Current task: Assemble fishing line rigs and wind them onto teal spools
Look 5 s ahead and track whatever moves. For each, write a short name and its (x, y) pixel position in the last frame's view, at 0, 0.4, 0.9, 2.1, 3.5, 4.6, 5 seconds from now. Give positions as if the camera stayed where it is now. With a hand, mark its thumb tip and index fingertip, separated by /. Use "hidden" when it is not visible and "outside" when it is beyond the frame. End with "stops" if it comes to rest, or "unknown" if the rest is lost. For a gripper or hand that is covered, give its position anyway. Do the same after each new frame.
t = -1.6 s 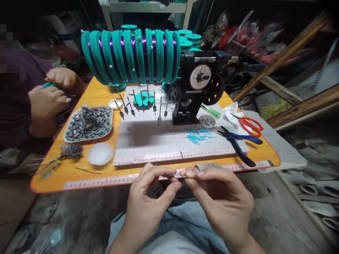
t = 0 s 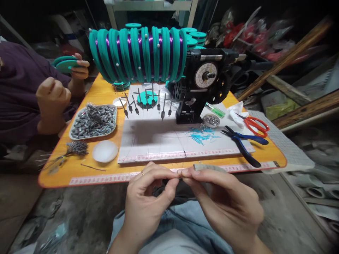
left hand: (175, 179)/(179, 179) (175, 180)/(179, 181) (176, 180)/(179, 180) (174, 180)/(176, 184) (178, 173)/(183, 175) (181, 178)/(184, 180) (177, 177)/(181, 181)
right hand: (189, 183)/(192, 174) (189, 183)/(192, 176) (192, 182)/(190, 177) (190, 186)/(184, 183) (181, 180)/(179, 179) (189, 175)/(189, 172) (187, 176)/(184, 175)

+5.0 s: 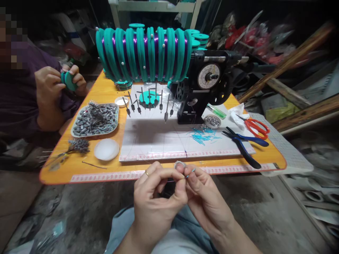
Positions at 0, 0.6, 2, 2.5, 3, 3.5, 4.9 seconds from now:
left hand: (178, 176)/(183, 180) (177, 178)/(181, 181) (176, 177)/(181, 182) (175, 180)/(177, 176) (174, 177)/(181, 179) (176, 177)/(179, 183) (176, 181)/(179, 187)
right hand: (189, 175)/(186, 174) (188, 174)/(186, 174) (185, 176)/(183, 174) (190, 170)/(188, 172) (190, 171)/(190, 170) (188, 175)/(188, 174) (185, 189)/(185, 174)

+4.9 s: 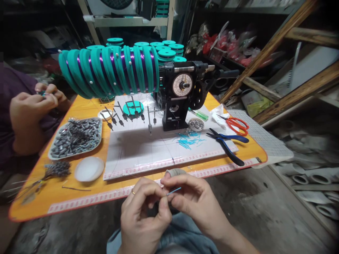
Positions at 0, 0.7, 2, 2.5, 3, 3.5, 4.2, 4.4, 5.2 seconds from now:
thin blue sleeve tube: (174, 190) (174, 189) hidden (176, 196) (177, 188) (178, 183) hidden hidden hidden
thin purple fishing line: (167, 195) (169, 194) hidden hidden hidden (174, 184) (171, 174) (170, 174) (164, 171)
left hand: (162, 194)/(164, 201) (162, 192)/(165, 199) (160, 187)/(162, 190) (169, 195)/(170, 200) (162, 186)/(163, 191) (172, 186)/(174, 188) (166, 175)/(167, 175) (165, 174)/(165, 176) (161, 170)/(161, 173)
right hand: (169, 204)/(168, 187) (169, 191)/(170, 192) (150, 101)/(133, 81) (100, 39)/(127, 65) (168, 144)/(156, 142) (179, 182)/(177, 179) (196, 135)/(195, 133) (192, 133)/(194, 132) (191, 131)/(192, 132)

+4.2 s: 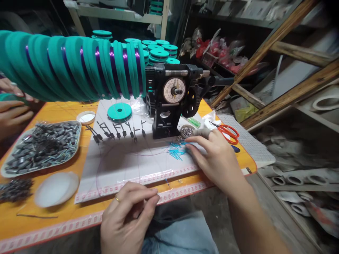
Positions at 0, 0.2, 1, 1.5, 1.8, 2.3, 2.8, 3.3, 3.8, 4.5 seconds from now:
thin blue sleeve tube: hidden hidden hidden (141, 189) (131, 194) (129, 195) (129, 195) (130, 195) (129, 195) (125, 193)
thin purple fishing line: (159, 195) (157, 194) (150, 192) (147, 191) (141, 195) (140, 196) (138, 195) (141, 197) (139, 198) (135, 196)
small metal swivel: hidden hidden hidden (148, 187) (144, 193) (143, 194) (143, 195) (144, 195) (141, 198) (137, 195)
left hand: (153, 195)/(154, 197) (152, 194)/(152, 197) (147, 191)/(147, 195) (141, 191)/(142, 194) (137, 192)/(138, 194) (135, 192)/(137, 196) (137, 191)/(137, 194) (137, 194)/(136, 192) (133, 196)/(135, 197) (130, 193)/(132, 195)
right hand: (189, 146)/(187, 142) (184, 142)/(186, 140) (183, 140)/(184, 140) (160, 193)/(158, 186) (154, 196)/(155, 194) (154, 196)/(156, 195) (147, 202)/(146, 212) (150, 198)/(159, 201) (149, 200)/(158, 205) (147, 194)/(156, 197)

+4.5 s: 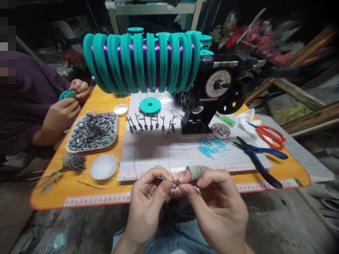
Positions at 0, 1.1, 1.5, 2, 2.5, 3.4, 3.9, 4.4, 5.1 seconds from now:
thin blue sleeve tube: (164, 179) (165, 179) (161, 179) (184, 193) (190, 212) (196, 207) (196, 211) (195, 215) (189, 205)
thin purple fishing line: (174, 183) (173, 185) (172, 185) (179, 193) (188, 212) (188, 208) hidden hidden (183, 206)
left hand: (169, 180)/(170, 183) (168, 181)/(171, 178) (169, 179)/(170, 183) (174, 190)/(187, 189) (183, 213)/(189, 205) (186, 214)/(186, 200) (185, 210)/(199, 213) (186, 213)/(191, 218) (176, 206)/(180, 211)
right hand: (185, 184)/(198, 188) (183, 183)/(196, 192) (210, 169)/(226, 170) (206, 184)/(208, 164) (198, 206)/(197, 208) (195, 208)/(196, 210) (192, 217)/(193, 215) (221, 129)/(217, 128) (204, 210)/(203, 206)

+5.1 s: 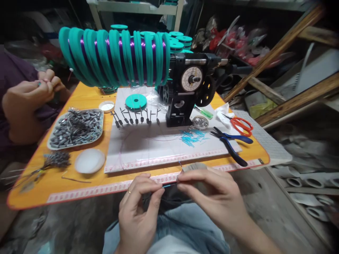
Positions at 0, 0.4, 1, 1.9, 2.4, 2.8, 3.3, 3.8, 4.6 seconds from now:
thin blue sleeve tube: (169, 185) (167, 188) (173, 194) hidden hidden hidden hidden hidden hidden
thin purple fishing line: (164, 186) (164, 190) (169, 194) (159, 162) (149, 161) (156, 162) (165, 160) (162, 160) (161, 160)
left hand: (159, 188)/(161, 191) (159, 190)/(162, 192) (166, 192)/(168, 195) (139, 166)/(144, 166) (140, 166)/(143, 166) (141, 166)/(145, 167) (147, 166)/(149, 167) (141, 166)/(143, 167) (136, 167)/(139, 168)
right hand: (181, 187)/(179, 183) (177, 190)/(181, 180) (174, 202)/(178, 188) (176, 160)/(176, 158) (156, 178)/(154, 157) (177, 177)/(168, 159) (192, 175)/(181, 158) (188, 176)/(181, 157) (189, 176)/(182, 157)

